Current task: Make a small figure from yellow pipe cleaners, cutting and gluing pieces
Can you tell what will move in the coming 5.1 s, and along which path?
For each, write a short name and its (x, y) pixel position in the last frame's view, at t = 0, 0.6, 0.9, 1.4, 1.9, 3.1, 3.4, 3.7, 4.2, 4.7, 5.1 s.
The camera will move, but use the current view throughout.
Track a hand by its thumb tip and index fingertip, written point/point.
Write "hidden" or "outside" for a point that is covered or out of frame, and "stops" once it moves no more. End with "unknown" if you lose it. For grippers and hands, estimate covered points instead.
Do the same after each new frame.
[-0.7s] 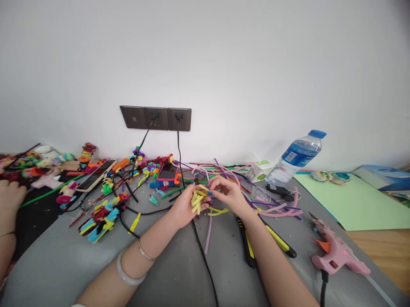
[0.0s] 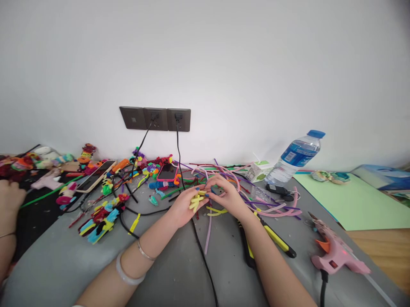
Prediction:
bunch of folded yellow pipe cleaner pieces: (196, 202) (190, 200) (190, 200) (192, 205) (195, 213) (190, 208) (192, 213) (194, 208) (197, 208) (192, 209) (193, 194)
short yellow pipe cleaner piece: (215, 210) (211, 210) (212, 209) (212, 194) (209, 192) (206, 192) (208, 197) (210, 203) (212, 209) (209, 198) (208, 191)
left hand: (199, 190)/(204, 187) (194, 185)/(196, 186) (193, 182)/(195, 186) (202, 186)/(199, 189) (213, 195)/(206, 198) (204, 188)/(201, 188) (209, 192)/(205, 192) (211, 199)/(205, 194) (216, 207)/(208, 196) (209, 194)/(206, 192) (207, 196)/(205, 192)
right hand: (207, 191)/(208, 191) (209, 210)/(212, 210) (213, 208)/(211, 210) (213, 187)/(215, 187) (208, 189)/(211, 187) (212, 190)/(209, 191) (212, 192)/(211, 193) (212, 196)/(212, 196) (212, 201)/(210, 199) (214, 193)/(213, 194) (213, 188)/(213, 191)

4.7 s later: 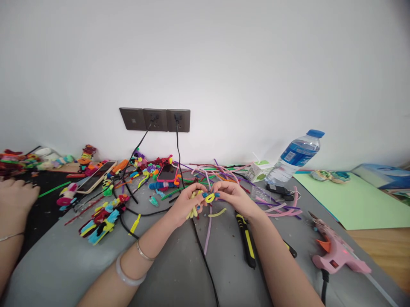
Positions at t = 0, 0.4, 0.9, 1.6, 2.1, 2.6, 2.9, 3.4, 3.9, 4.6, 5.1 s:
bunch of folded yellow pipe cleaner pieces: (193, 209) (194, 194) (193, 195) (193, 196) (192, 196) (191, 199) (190, 198) (192, 208) (195, 211) (196, 202) (200, 209)
short yellow pipe cleaner piece: (218, 213) (218, 213) (218, 213) (218, 213) (218, 213) (218, 213) (218, 213) (218, 213) (218, 213) (213, 212) (209, 193)
left hand: (209, 194)/(206, 192) (207, 197)/(206, 192) (203, 195)/(206, 191) (202, 194)/(205, 193) (203, 193)/(205, 191) (204, 194)/(205, 195) (201, 192)/(204, 195) (204, 186)/(205, 193) (208, 191)/(208, 196) (192, 184)/(199, 184) (190, 185)/(191, 180)
right hand: (214, 193)/(214, 194) (213, 188)/(214, 191) (213, 187)/(213, 189) (212, 188)/(212, 190) (212, 188)/(212, 190) (211, 189)/(212, 192) (211, 190)/(211, 190) (212, 188)/(211, 189) (214, 187)/(209, 189) (215, 212)/(213, 213) (212, 185)/(210, 182)

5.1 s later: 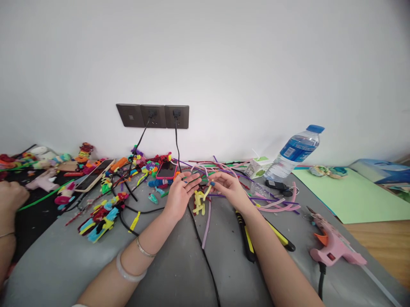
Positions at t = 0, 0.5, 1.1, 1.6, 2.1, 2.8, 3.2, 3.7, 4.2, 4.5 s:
left hand: (189, 182)/(190, 177) (201, 195)/(208, 189) (201, 190)/(204, 189) (205, 194)/(209, 193) (204, 188)/(206, 187) (205, 189)/(202, 182) (206, 190)/(204, 183) (206, 190)/(203, 185) (207, 198)/(208, 185) (204, 193)/(205, 188)
right hand: (212, 182)/(209, 179) (212, 180)/(215, 180) (214, 177)/(215, 178) (214, 177)/(214, 178) (212, 180)/(209, 179) (206, 189)/(204, 188) (206, 189)/(206, 189) (206, 188)/(205, 190) (210, 183)/(210, 185) (209, 183)/(209, 186)

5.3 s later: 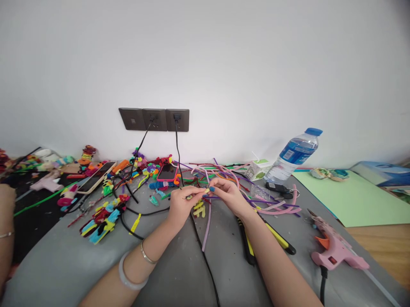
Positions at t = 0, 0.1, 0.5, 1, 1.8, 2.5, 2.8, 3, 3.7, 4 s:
short yellow pipe cleaner piece: (206, 191) (206, 190) (205, 189) (205, 188) (205, 189) (205, 193) (213, 177) (210, 184) (216, 195) (217, 204)
short yellow pipe cleaner piece: hidden hidden hidden hidden hidden hidden hidden hidden (195, 190) (202, 194)
left hand: (204, 192)/(206, 191) (203, 193)/(206, 191) (199, 190)/(204, 188) (200, 190)/(203, 188) (203, 191)/(204, 190) (203, 191)/(203, 193) (200, 197)/(201, 194) (200, 205)/(199, 204) (198, 191)/(200, 190) (202, 196)/(207, 197)
right hand: (210, 188)/(209, 189) (210, 188)/(210, 189) (209, 188)/(210, 189) (209, 185)/(209, 186) (209, 187)/(209, 190) (206, 191)/(207, 193) (215, 180)/(217, 182) (217, 185)/(217, 185) (220, 189)/(214, 192) (213, 191)/(209, 192)

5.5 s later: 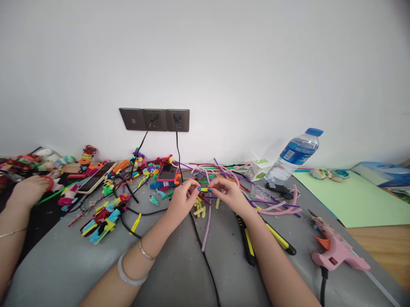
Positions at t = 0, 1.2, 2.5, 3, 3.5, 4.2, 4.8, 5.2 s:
pink hot glue gun: (336, 247) (336, 247) hidden (405, 255) (315, 220) (249, 215) stops
short yellow pipe cleaner piece: (204, 189) (205, 190) (208, 192) (208, 191) (210, 193) (210, 194) stops
left hand: (198, 191)/(201, 189) (200, 191)/(201, 192) (199, 193)/(202, 194) (200, 193)/(201, 194) (201, 193)/(202, 194) (203, 194)/(204, 196) stops

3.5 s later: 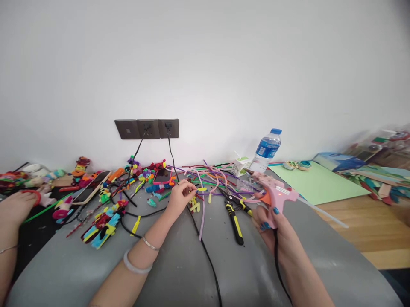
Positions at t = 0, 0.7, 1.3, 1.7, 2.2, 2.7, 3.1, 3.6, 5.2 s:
pink hot glue gun: (275, 193) (234, 201) (233, 203) (232, 203) (232, 203) (232, 203) (234, 202) (234, 201) hidden
right hand: (270, 203)/(261, 217) (232, 213)/(224, 214) (235, 214)/(227, 220) (234, 215)/(227, 221) (232, 216)/(227, 221) (232, 215)/(228, 222) (232, 213)/(229, 221) (233, 212)/(232, 222) unknown

